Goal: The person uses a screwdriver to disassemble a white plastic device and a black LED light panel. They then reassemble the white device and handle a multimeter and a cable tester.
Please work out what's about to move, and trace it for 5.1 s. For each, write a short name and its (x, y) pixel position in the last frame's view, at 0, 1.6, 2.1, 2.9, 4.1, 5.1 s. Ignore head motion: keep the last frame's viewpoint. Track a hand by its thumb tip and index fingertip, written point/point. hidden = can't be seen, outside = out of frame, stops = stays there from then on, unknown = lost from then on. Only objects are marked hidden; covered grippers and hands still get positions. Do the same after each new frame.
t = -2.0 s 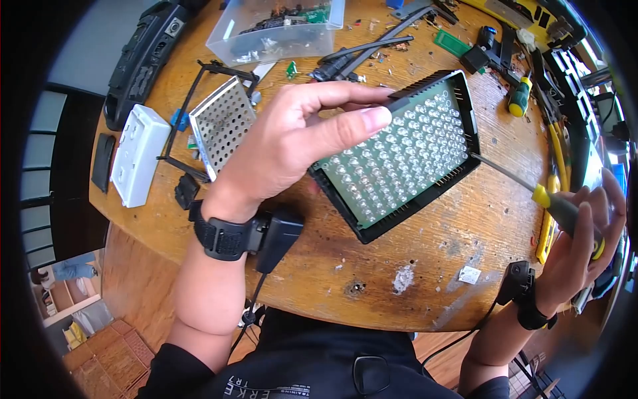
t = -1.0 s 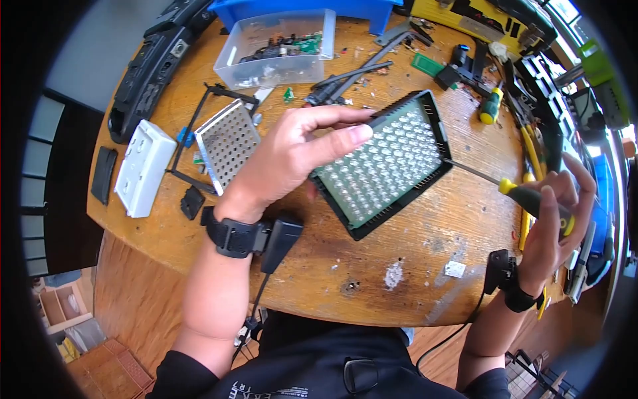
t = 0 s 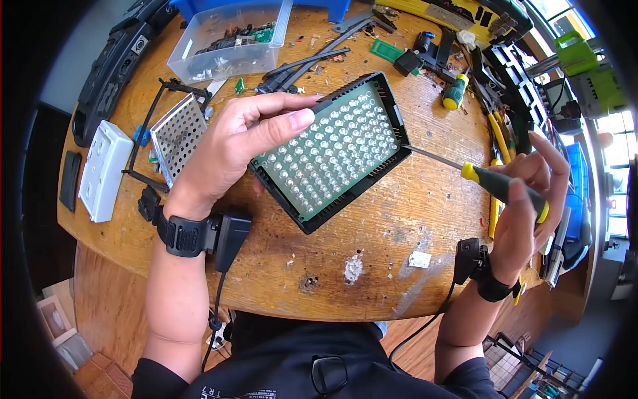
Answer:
black LED light panel: (331, 153) hidden (333, 160) (335, 172) (334, 175) (334, 183)
long screwdriver with green and yellow handle: (471, 172) (471, 173) (510, 154) (479, 155) (471, 166) (474, 163)
right hand: (528, 178)/(533, 133) (521, 184)/(530, 136) (571, 178)/(551, 152) (538, 186)/(526, 165) (500, 204)/(532, 188) (509, 194)/(553, 151)

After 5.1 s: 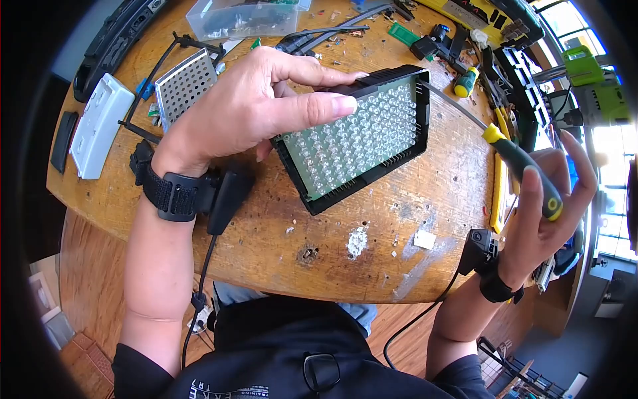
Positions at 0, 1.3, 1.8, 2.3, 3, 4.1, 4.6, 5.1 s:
left hand: (340, 111)/(338, 86) (344, 111)/(345, 86) (349, 109)/(354, 82) (347, 106)/(353, 83) (345, 103)/(351, 83) (344, 99)/(355, 75) (343, 100)/(347, 82) (342, 99)/(348, 83)
right hand: (527, 166)/(564, 131) (546, 159)/(569, 143) (553, 166)/(564, 135) (538, 175)/(561, 137) (557, 175)/(561, 142) (538, 166)/(572, 136) (546, 173)/(568, 139) (534, 181)/(566, 145)

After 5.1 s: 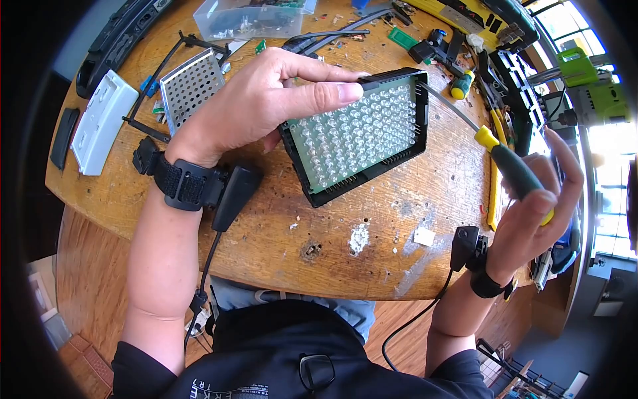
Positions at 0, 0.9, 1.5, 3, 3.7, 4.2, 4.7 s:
long screwdriver with green and yellow handle: (485, 138) (484, 131) (486, 134) (436, 205) (411, 210) (392, 233) (391, 236)
left hand: (347, 98)/(351, 83) (344, 96)/(345, 85) (345, 97)/(344, 84) (350, 85)/(353, 80) (350, 85)/(352, 81) (353, 88)/(364, 82) (357, 84)/(370, 79)
right hand: (528, 172)/(558, 139) (529, 164)/(554, 128) (537, 163)/(552, 134) (505, 219)/(494, 201) (452, 224)/(462, 207) (399, 286)/(437, 250) (469, 288)/(424, 211)

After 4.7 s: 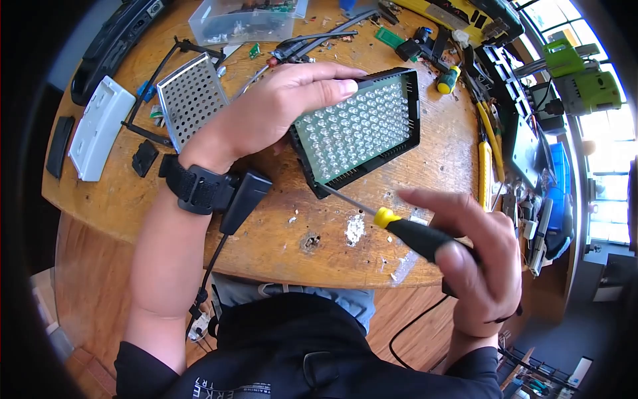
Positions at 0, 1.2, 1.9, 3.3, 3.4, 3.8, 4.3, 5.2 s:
black LED light panel: (356, 130) (365, 135) stops
long screwdriver with green and yellow handle: (386, 218) (378, 247) (412, 248) (407, 245) (412, 248) (412, 249) (402, 247) (400, 244)
left hand: (349, 85)/(360, 79) (361, 95)/(375, 82) (361, 86)/(377, 81) (359, 83)/(369, 77) (364, 74)/(374, 69) (360, 81)/(371, 76) stops
right hand: (457, 257)/(414, 197) (401, 261)/(403, 234) (417, 294)/(430, 210) (411, 271)/(459, 222) (415, 281)/(460, 227) (403, 290)/(462, 228) (394, 285)/(446, 234) (376, 296)/(444, 232)

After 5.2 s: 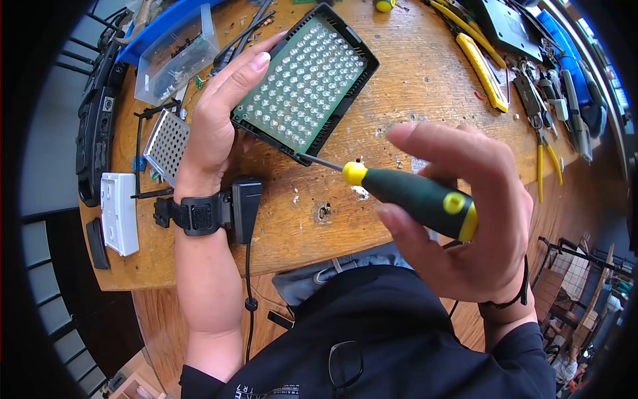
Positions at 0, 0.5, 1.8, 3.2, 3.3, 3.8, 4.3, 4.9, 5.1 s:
long screwdriver with green and yellow handle: (355, 174) (354, 176) (360, 179) (359, 181) (360, 178) (359, 182) (359, 184) (360, 178) (360, 186)
right hand: (365, 244)/(399, 134) (381, 219)/(396, 139) (398, 198)/(410, 124) (376, 215)/(394, 126) (382, 224)/(398, 134) (378, 242)/(395, 150) (360, 303)/(397, 139) (378, 229)/(403, 142) (370, 226)/(397, 144)

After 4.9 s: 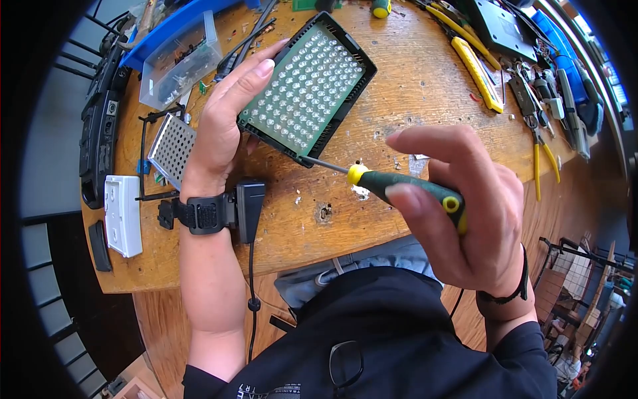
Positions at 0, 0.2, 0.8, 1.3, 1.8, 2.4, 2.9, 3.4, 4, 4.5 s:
long screwdriver with green and yellow handle: (358, 176) (357, 182) (378, 141) (326, 126) (309, 124) (305, 124) (293, 127) (287, 144) (312, 136) (389, 134)
right hand: (376, 224)/(397, 141) (368, 220)/(390, 142) (430, 186)/(445, 128) (374, 159)/(390, 109) (354, 155)/(371, 101) (347, 158)/(367, 103) (320, 142)/(338, 107) (329, 192)/(325, 151) (363, 189)/(367, 124) (416, 178)/(446, 119)

